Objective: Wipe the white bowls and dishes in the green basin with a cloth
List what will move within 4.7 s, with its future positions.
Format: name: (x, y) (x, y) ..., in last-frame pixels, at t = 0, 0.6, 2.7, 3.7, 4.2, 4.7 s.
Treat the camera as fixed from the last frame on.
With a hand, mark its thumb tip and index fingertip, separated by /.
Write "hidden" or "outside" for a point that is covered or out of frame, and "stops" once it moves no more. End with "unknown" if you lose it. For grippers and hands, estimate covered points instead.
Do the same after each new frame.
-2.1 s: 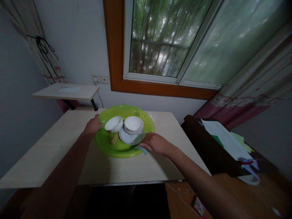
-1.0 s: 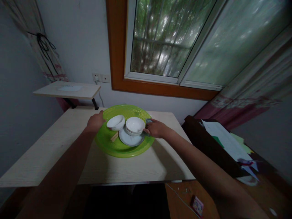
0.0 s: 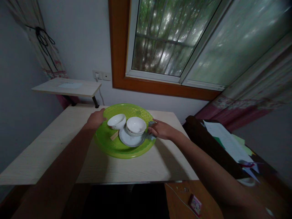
small grey-blue cloth: (151, 129) (143, 111) (150, 127) (144, 146) (149, 120) (144, 112)
right hand: (148, 129)/(150, 135) (140, 118)/(140, 118) (141, 134)/(149, 137) (137, 137)/(146, 146) (142, 122)/(144, 125) (138, 116)/(139, 118)

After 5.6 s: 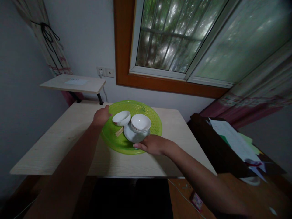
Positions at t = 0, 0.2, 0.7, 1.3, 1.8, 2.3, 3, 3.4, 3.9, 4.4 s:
small grey-blue cloth: (139, 139) (143, 139) (152, 137) (152, 111) (153, 113) (144, 147) (154, 131) (150, 110) (131, 107) (128, 104)
right hand: (132, 146)/(141, 151) (122, 149)/(124, 151) (145, 134)/(150, 143) (149, 117)/(148, 119) (150, 119)/(150, 121) (142, 142)/(146, 150) (149, 131)/(154, 136) (147, 117)/(149, 120) (135, 112)/(131, 108) (134, 109)/(132, 104)

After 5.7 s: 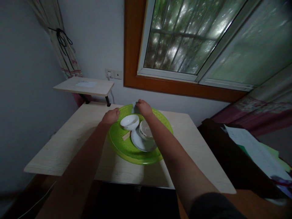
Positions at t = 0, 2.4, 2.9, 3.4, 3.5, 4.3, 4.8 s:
small grey-blue cloth: (135, 108) (165, 139) (162, 118) (158, 113) (160, 115) (165, 130) (162, 118)
right hand: (138, 106)/(137, 107) (162, 150)/(158, 150) (162, 125)/(160, 129) (157, 122)/(156, 124) (158, 124)/(159, 127) (165, 136)/(162, 139) (163, 118)/(161, 121)

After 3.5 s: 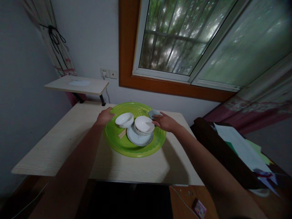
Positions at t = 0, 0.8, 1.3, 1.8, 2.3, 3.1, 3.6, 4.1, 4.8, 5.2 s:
small grey-blue cloth: (154, 114) (158, 129) (156, 117) (156, 118) (158, 117) (157, 118) (158, 118) (160, 123) (158, 122) (159, 117)
right hand: (152, 123)/(153, 126) (158, 134)/(156, 137) (157, 117)/(155, 120) (157, 114)/(158, 113) (161, 113)/(163, 113) (154, 110)/(158, 114) (154, 110)/(154, 115) (158, 116)/(157, 119) (159, 123)/(158, 122) (162, 117)/(160, 118)

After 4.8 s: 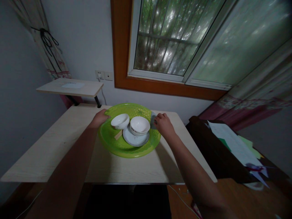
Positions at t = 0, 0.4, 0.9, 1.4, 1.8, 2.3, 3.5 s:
small grey-blue cloth: (154, 122) (154, 117) (151, 114) (153, 116) (157, 119) (160, 121) (159, 117)
right hand: (154, 123)/(154, 122) (157, 117)/(156, 117) (150, 110)/(153, 112) (150, 112)/(149, 115) (154, 115)/(152, 120) (157, 121)/(152, 125) (157, 118)/(152, 120)

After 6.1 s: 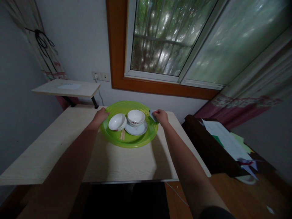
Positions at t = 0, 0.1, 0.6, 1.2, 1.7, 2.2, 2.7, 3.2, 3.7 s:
small grey-blue cloth: (153, 116) (153, 116) (158, 126) (158, 121) (159, 129) (158, 121) (158, 124) (158, 126) (156, 118)
right hand: (153, 114)/(154, 115) (153, 114)/(155, 115) (157, 122)/(160, 125) (154, 117)/(154, 117) (157, 124)/(158, 126) (156, 116)/(156, 117) (156, 120)/(159, 122) (156, 122)/(156, 122) (153, 115)/(154, 116)

